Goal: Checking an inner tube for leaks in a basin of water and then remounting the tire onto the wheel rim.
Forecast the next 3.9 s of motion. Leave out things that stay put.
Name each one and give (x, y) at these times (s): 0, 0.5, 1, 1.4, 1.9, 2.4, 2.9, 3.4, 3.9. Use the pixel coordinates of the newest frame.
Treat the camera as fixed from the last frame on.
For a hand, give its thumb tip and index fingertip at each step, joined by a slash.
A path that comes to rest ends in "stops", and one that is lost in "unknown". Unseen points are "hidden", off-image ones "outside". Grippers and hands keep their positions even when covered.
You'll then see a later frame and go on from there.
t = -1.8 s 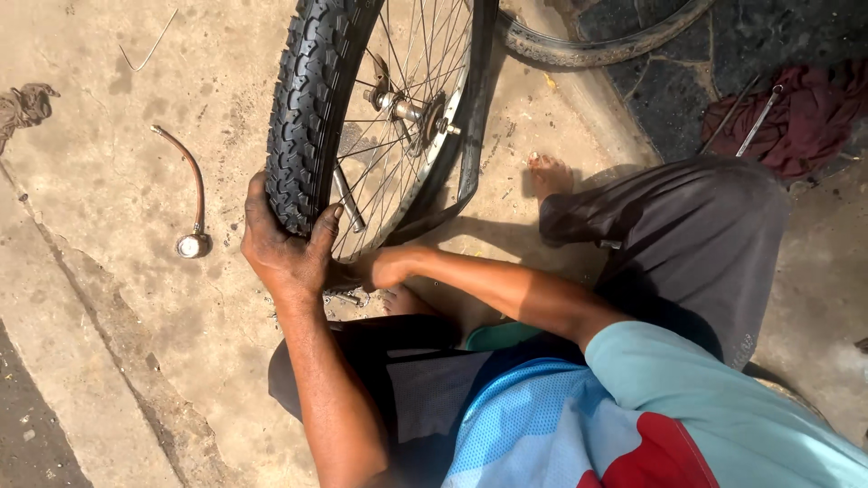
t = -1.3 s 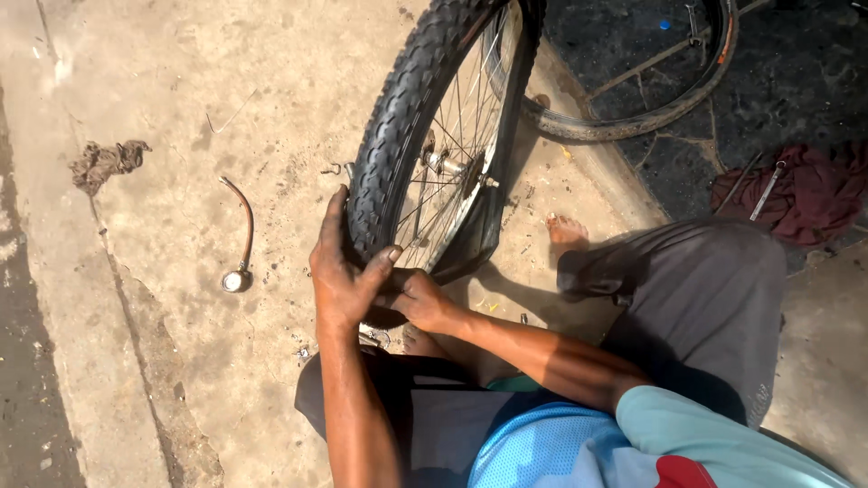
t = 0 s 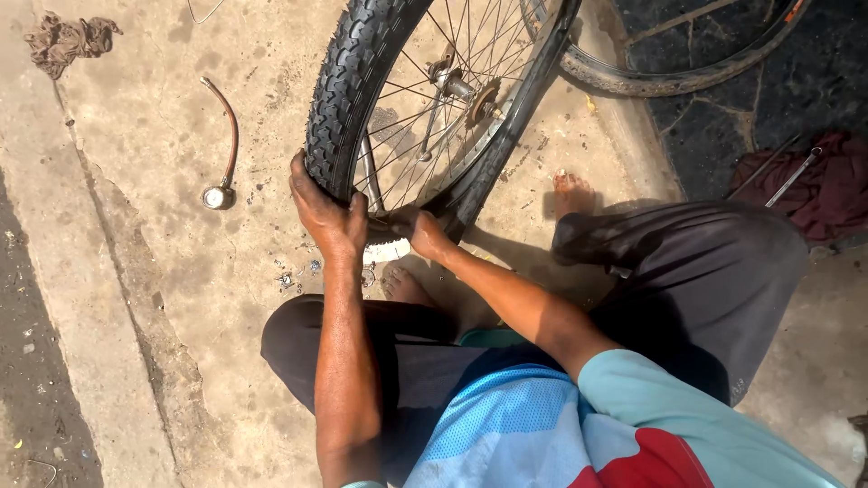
bicycle wheel with knobby black tire: (437, 87) (448, 72) (494, 100) (466, 95) (446, 106) (439, 99) (447, 97) (450, 91) (455, 84)
black rubber inner tube: (491, 165) (503, 155) (490, 189) (448, 191) (467, 178) (473, 169) (470, 172) (474, 171) (453, 177)
left hand: (356, 199)/(299, 153) (359, 194)/(307, 154) (424, 129)/(394, 38) (364, 184)/(310, 148) (361, 192)/(316, 136) (372, 181)/(316, 134) (381, 173)/(320, 135) (396, 172)/(326, 140) (387, 169)/(328, 129)
right hand: (393, 228)/(389, 221) (384, 228)/(363, 219) (406, 208)/(391, 198) (376, 265)/(386, 230) (400, 217)/(390, 210) (398, 212)/(386, 202) (448, 196)/(445, 186) (437, 214)/(436, 204) (401, 229)/(398, 220)

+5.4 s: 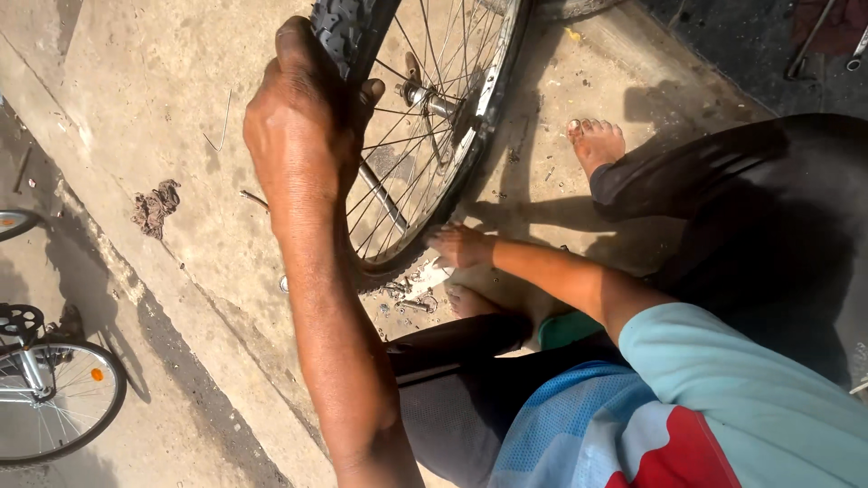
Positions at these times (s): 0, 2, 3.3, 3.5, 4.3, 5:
bicycle wheel with knobby black tire: (418, 98) (368, 197) (406, 121) (406, 153) (404, 173) (418, 144)
left hand: (374, 90)/(307, 38) (322, 263)/(285, 230) (349, 245)/(322, 248) (318, 257)/(275, 273) (312, 240)/(281, 222) (335, 260)/(302, 255)
right hand: (436, 262)/(424, 236) (390, 74)/(349, 16) outside outside (494, 18)/outside outside

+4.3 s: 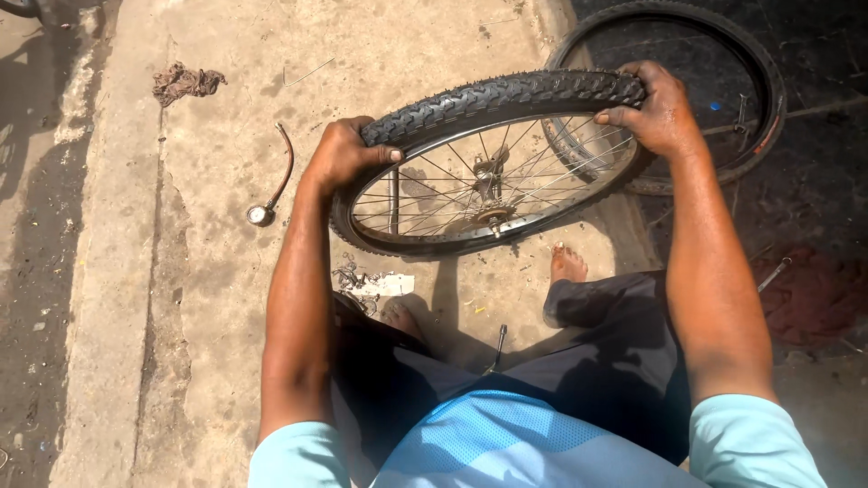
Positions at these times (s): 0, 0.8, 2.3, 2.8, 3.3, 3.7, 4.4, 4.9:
bicycle wheel with knobby black tire: (487, 165) (494, 164) (501, 162) (498, 160) (501, 157) (513, 161) (538, 158) (559, 157)
left hand: (401, 157)/(381, 135) (373, 197)/(347, 179) (389, 173)/(369, 156) (383, 187)/(354, 178) (508, 114)/(472, 80) (498, 126)/(459, 93) (470, 159)/(441, 103) (473, 170)/(463, 134)
right hand: (597, 122)/(619, 77) (626, 105)/(636, 89) unknown

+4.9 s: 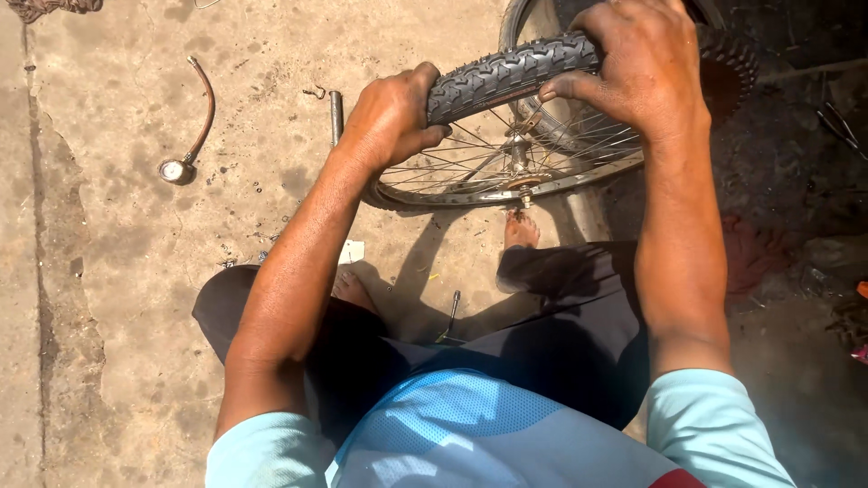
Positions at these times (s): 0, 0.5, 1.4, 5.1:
bicycle wheel with knobby black tire: (532, 125) (541, 134) (434, 158) (453, 108)
left hand: (436, 134)/(425, 91) (452, 146)/(444, 99) (372, 114)/(359, 65) (344, 142)/(307, 111)
right hand: (552, 97)/(585, 34) (488, 119)/(505, 57) (541, 91)/(565, 63) (501, 235)/(494, 239)

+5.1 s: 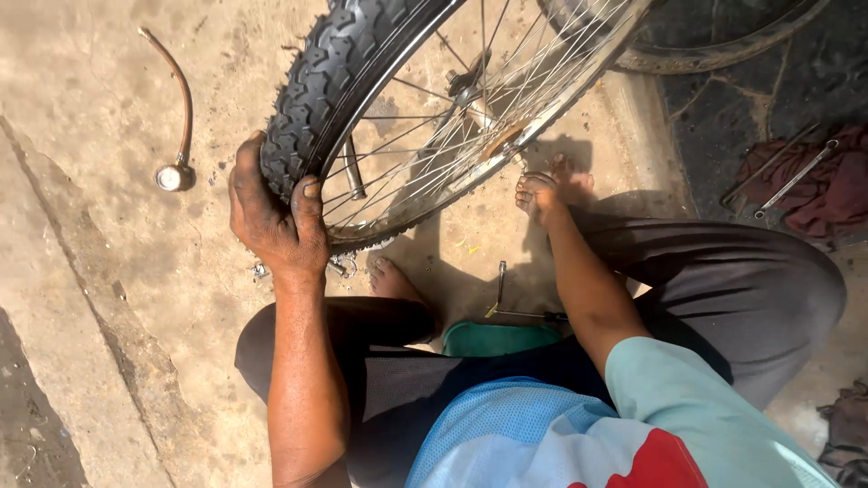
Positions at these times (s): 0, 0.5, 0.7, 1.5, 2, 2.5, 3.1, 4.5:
bicycle wheel with knobby black tire: (448, 88) (467, 102) (475, 128) (527, 132) (554, 124) (502, 144) (461, 156) (455, 155)
left hand: (313, 175)/(256, 137) (311, 226)/(258, 190) (314, 240)/(275, 206) (571, 159)/(552, 91) (410, 200)/(362, 156) (402, 187)/(354, 169) (380, 184)/(335, 172) (387, 178)/(336, 165)
right hand: (531, 174)/(523, 180) (535, 127)/(541, 113) (520, 141)/(511, 122) (567, 112)/(563, 93) (521, 148)/(509, 141) (426, 218)/(423, 214) (398, 223)/(392, 223) (396, 229)/(395, 225)

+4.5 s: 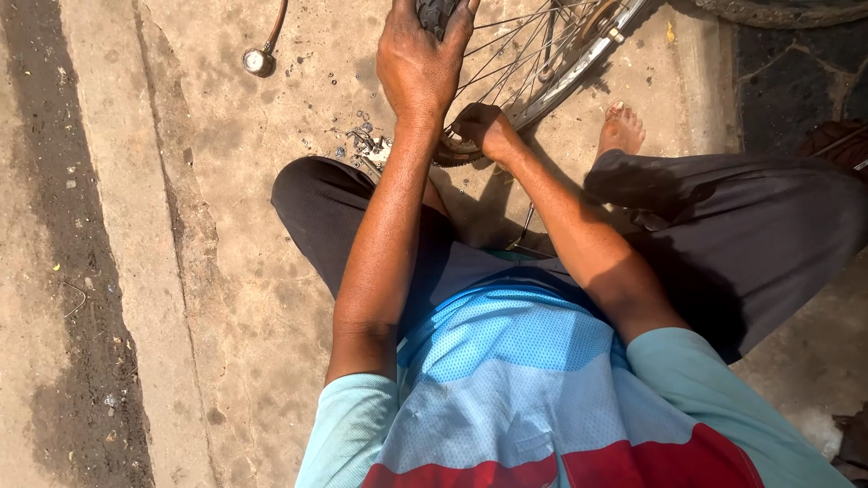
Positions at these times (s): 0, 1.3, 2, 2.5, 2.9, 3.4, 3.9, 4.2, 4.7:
bicycle wheel with knobby black tire: (536, 34) (570, 2) (581, 5) (588, 4) outside outside outside outside (586, 6)
left hand: (472, 8)/outside (489, 81)/(454, 47) (469, 101)/(410, 48) (459, 112)/(407, 66) (489, 106)/(431, 67) (508, 85)/(465, 56) (513, 86)/(475, 57) (513, 91)/(474, 61) (519, 92)/(478, 61)
right hand: (455, 125)/(454, 124) (490, 150)/(486, 141) (455, 158)/(455, 155) (452, 157)/(451, 159) (450, 163)/(454, 170) (466, 158)/(464, 161) (475, 158)/(475, 161) stops

